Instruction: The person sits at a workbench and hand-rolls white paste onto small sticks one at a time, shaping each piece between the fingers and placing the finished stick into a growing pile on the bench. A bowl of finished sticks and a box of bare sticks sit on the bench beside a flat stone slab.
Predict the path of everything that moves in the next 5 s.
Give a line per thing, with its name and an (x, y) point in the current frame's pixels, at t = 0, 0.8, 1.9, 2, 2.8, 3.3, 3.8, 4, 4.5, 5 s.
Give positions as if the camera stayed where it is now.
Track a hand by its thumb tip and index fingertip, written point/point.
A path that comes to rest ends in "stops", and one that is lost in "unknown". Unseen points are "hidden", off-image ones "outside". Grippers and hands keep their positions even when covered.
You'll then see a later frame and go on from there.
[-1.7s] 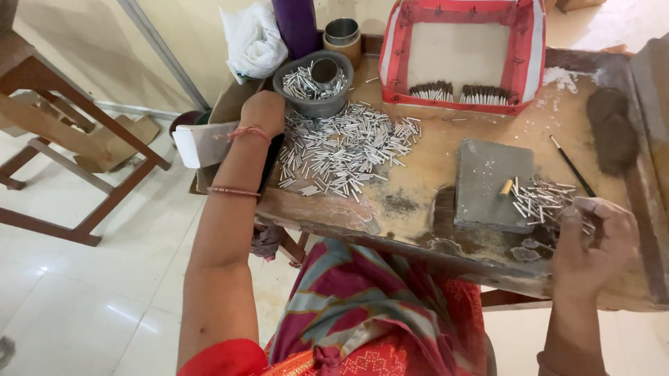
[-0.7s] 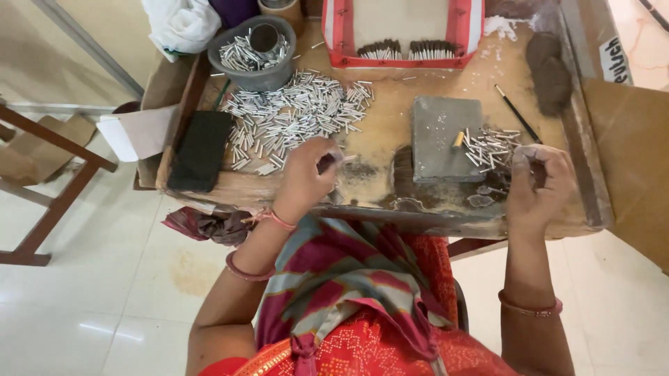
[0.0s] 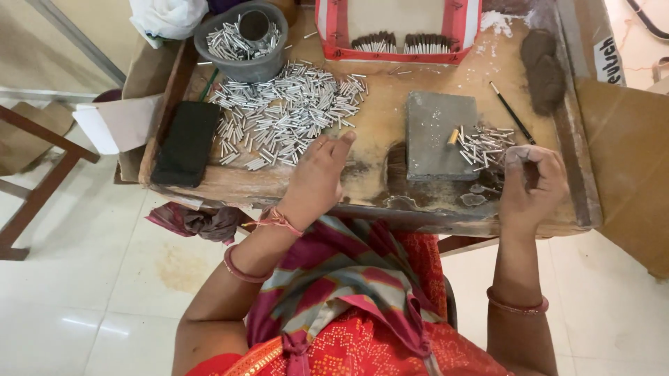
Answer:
left hand: (333, 171)/(350, 133) (304, 53)/(306, 30) (392, 189)/(391, 143) (392, 187)/(392, 141) (395, 164)/(395, 157) (390, 158)/(389, 153) (398, 179)/(404, 171) (402, 214)/(422, 196) (420, 212)/(415, 209) (392, 186)/(396, 178)
right hand: (514, 154)/(516, 159) (509, 157)/(513, 161) (409, 177)/(407, 168) (408, 171)/(405, 162) (407, 163)/(408, 152) (411, 215)/(412, 206) (412, 215)/(415, 209) (425, 215)/(425, 209) (423, 223)/(431, 207) (429, 207)/(431, 200)

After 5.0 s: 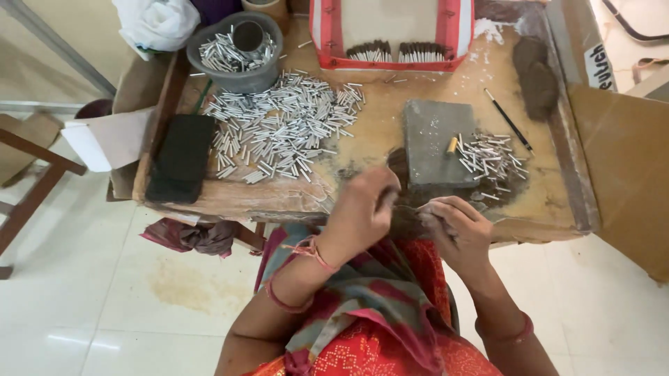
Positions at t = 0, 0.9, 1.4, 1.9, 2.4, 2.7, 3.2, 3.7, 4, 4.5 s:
small white stick: hidden hidden hidden (427, 224) (431, 232) (431, 228) (434, 228) (441, 237) (444, 235) (447, 234)
left hand: (391, 195)/(394, 186) (409, 211)/(421, 202) (419, 222)/(427, 210) (423, 231)/(421, 224) (426, 235)/(418, 231) (425, 233)/(419, 228) (426, 230)/(420, 225) (433, 232)/(428, 235) (435, 235)/(429, 230) (440, 233)/(431, 238)
right hand: (428, 214)/(430, 207) (425, 215)/(425, 211) (438, 221)/(433, 211) (448, 242)/(450, 236) (449, 237)/(448, 231) (441, 234)/(444, 231) (445, 235)/(450, 219) (447, 236)/(452, 231) (449, 235)/(457, 235) (449, 237)/(455, 236)

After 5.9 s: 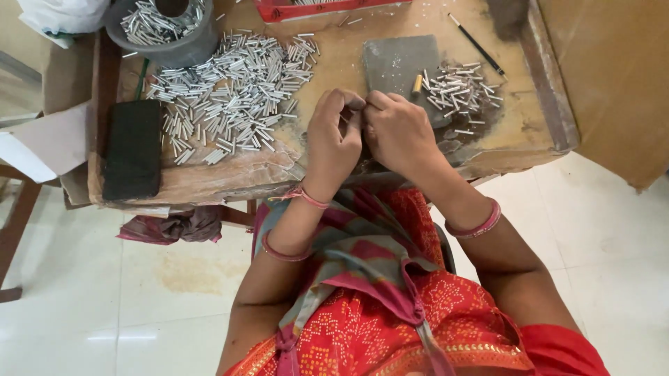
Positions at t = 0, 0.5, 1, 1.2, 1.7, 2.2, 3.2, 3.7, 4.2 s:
small white stick: hidden hidden hidden hidden hidden hidden (399, 163) (412, 172) (413, 170)
left hand: (356, 113)/(357, 104) (357, 130)/(356, 123) (388, 159)/(390, 154) (388, 148)/(383, 149) (323, 129)/(329, 119) (355, 140)/(358, 129) (397, 175)/(407, 168) (405, 175)/(395, 172) (409, 175)/(403, 171)
right hand: (370, 127)/(369, 121) (372, 123)/(372, 113) (406, 153)/(397, 151) (395, 159)/(403, 140) (387, 157)/(393, 148) (392, 151)/(397, 147) (423, 174)/(420, 167) (430, 174)/(430, 168) (428, 176)/(429, 172)

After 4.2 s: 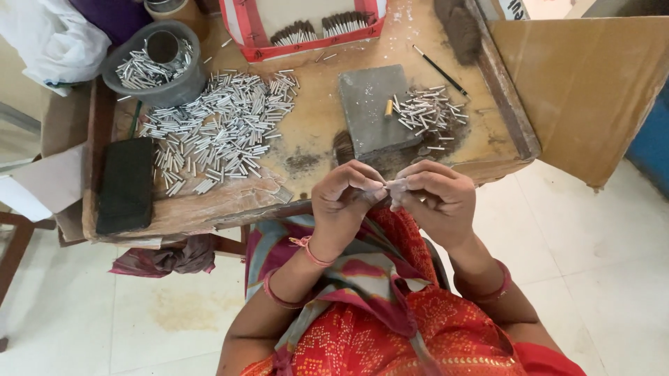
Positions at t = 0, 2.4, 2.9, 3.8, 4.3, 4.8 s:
small white stick: (385, 186) hidden hidden (400, 140) hidden hidden
small roll of brown paste: (343, 146) (343, 146) (343, 146) (343, 146) (349, 135) (299, 147)
right hand: (400, 191)/(399, 187) (456, 182)/(440, 162) unknown

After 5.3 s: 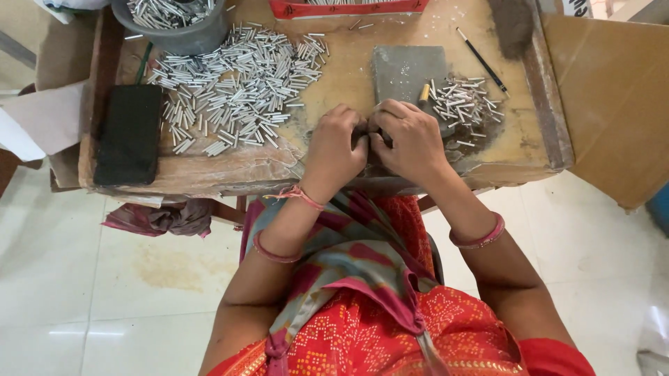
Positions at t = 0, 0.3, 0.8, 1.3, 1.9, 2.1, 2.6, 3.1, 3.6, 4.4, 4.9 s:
small white stick: hidden hidden hidden hidden hidden hidden hidden (422, 176) (421, 180) (428, 190) (434, 190)
small roll of brown paste: (364, 134) (368, 132) (378, 133) stops
left hand: (363, 139)/(361, 127) (372, 141)/(369, 124) (397, 149)/(394, 149) (321, 122)/(327, 105) (382, 150)/(392, 138) (407, 165)/(414, 153) (408, 188)/(416, 167) (414, 179)/(410, 175) (416, 183)/(410, 180) (418, 187)/(414, 190) (426, 189)/(419, 187)
right hand: (375, 135)/(375, 126) (401, 130)/(398, 126) (405, 162)/(408, 147) (405, 161)/(406, 154) (412, 154)/(411, 152) (434, 156)/(428, 154) (425, 184)/(419, 168) (443, 184)/(441, 178) (432, 183)/(435, 179) (430, 192)/(439, 181) (439, 188)/(448, 187)

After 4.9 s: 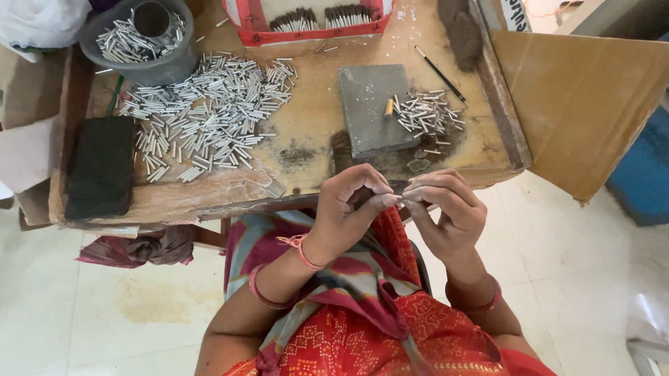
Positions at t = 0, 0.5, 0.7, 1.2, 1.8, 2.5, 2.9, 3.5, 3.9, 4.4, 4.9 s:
small white stick: (399, 197) (398, 200) (388, 188) hidden hidden hidden hidden hidden hidden hidden hidden
left hand: (393, 197)/(386, 196) (392, 197)/(385, 202) (386, 190)/(379, 196) (379, 179)/(340, 125) (315, 113)/(340, 107) (336, 152)/(333, 143) (342, 166)/(343, 142) (378, 212)/(381, 207) (385, 207)/(381, 202) (388, 206)/(385, 206) (389, 209)/(387, 212)
right hand: (405, 195)/(412, 193) (398, 197)/(404, 194) (389, 197)/(395, 188) (419, 121)/(425, 108) (343, 151)/(338, 143) (344, 150)/(345, 139) (371, 168)/(369, 167) (395, 205)/(389, 204) (395, 216)/(400, 195) (390, 212)/(396, 200) (395, 213)/(399, 206)

